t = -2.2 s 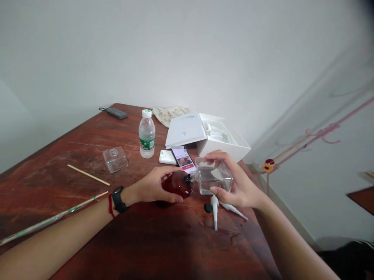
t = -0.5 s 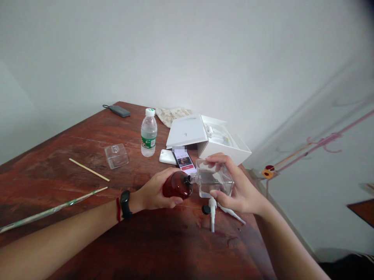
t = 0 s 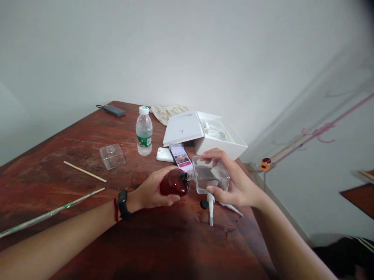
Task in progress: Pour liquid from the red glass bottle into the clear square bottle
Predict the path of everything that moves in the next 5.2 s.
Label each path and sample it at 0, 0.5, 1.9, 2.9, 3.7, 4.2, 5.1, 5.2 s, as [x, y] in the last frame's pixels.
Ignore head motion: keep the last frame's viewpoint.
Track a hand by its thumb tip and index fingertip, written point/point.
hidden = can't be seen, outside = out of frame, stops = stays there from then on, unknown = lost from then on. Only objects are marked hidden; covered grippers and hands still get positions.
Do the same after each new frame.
right hand: [206, 190]/[202, 159] [206, 190]/[202, 160] [208, 191]/[203, 160] [209, 191]/[205, 161] [209, 191]/[205, 162] [208, 192]/[205, 162] [207, 192]/[210, 161] [208, 192]/[209, 162]

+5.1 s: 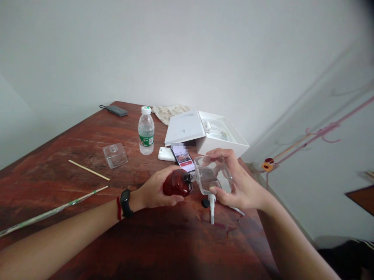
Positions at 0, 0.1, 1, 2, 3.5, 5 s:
right hand: [208, 190]/[210, 160] [208, 190]/[210, 161] [211, 192]/[211, 163] [213, 193]/[210, 165] [216, 197]/[211, 167] [210, 191]/[203, 162]

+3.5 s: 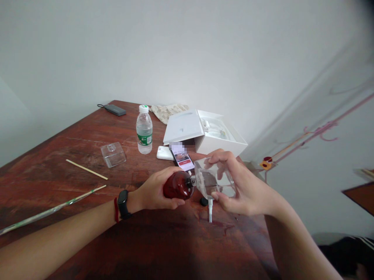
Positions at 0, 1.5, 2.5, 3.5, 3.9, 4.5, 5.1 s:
red round glass bottle: [178, 186] [175, 184] [170, 182] [167, 180] stops
clear square bottle: [214, 178] [207, 175] [194, 172] [183, 165] [181, 164] stops
left hand: [185, 205]/[186, 176] [181, 202]/[182, 174] [173, 196]/[178, 171] [169, 194]/[174, 169] stops
right hand: [214, 195]/[208, 166] [207, 189]/[201, 160] [196, 184]/[191, 157] [186, 177]/[180, 154] [184, 175]/[179, 153] [183, 175]/[177, 152] [184, 174]/[176, 151]

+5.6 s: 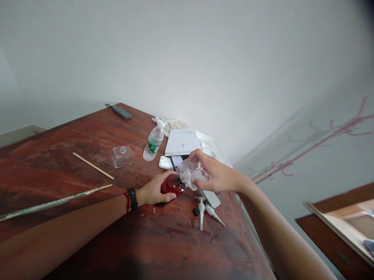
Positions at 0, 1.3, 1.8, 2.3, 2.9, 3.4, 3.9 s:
red round glass bottle: [173, 185] [173, 185] [173, 186] [173, 185] [172, 186] [176, 186] [183, 192]
clear square bottle: [192, 173] [190, 172] [191, 172] [198, 174] [198, 179] [205, 172] [210, 172]
left hand: [176, 197]/[179, 178] [176, 197]/[179, 178] [175, 196]/[179, 178] [175, 195]/[178, 176] [177, 193]/[179, 175] [179, 192]/[178, 173] [189, 201]/[183, 180]
right hand: [194, 183]/[190, 164] [194, 181]/[189, 163] [194, 180]/[189, 163] [193, 182]/[195, 165] [195, 184]/[203, 172] [210, 175]/[206, 168] [208, 176]/[213, 171]

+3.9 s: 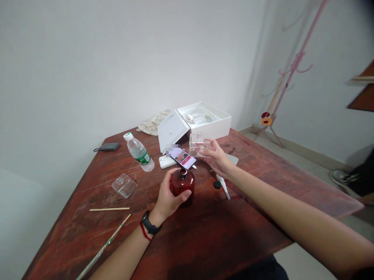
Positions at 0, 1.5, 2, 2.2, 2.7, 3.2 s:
red round glass bottle: [182, 185] [194, 195] stops
clear square bottle: [199, 145] [181, 165] [180, 168] [178, 171] [168, 189] [169, 197]
left hand: [191, 191]/[181, 172] [173, 176]/[169, 162] [180, 177]/[170, 161] [180, 181]/[169, 159] [163, 202]/[167, 179] [164, 212]/[169, 184]
right hand: [199, 152]/[204, 142] [187, 174]/[182, 162] [187, 176]/[179, 164] [187, 177]/[178, 164] [186, 172]/[187, 168] [186, 173]/[188, 177]

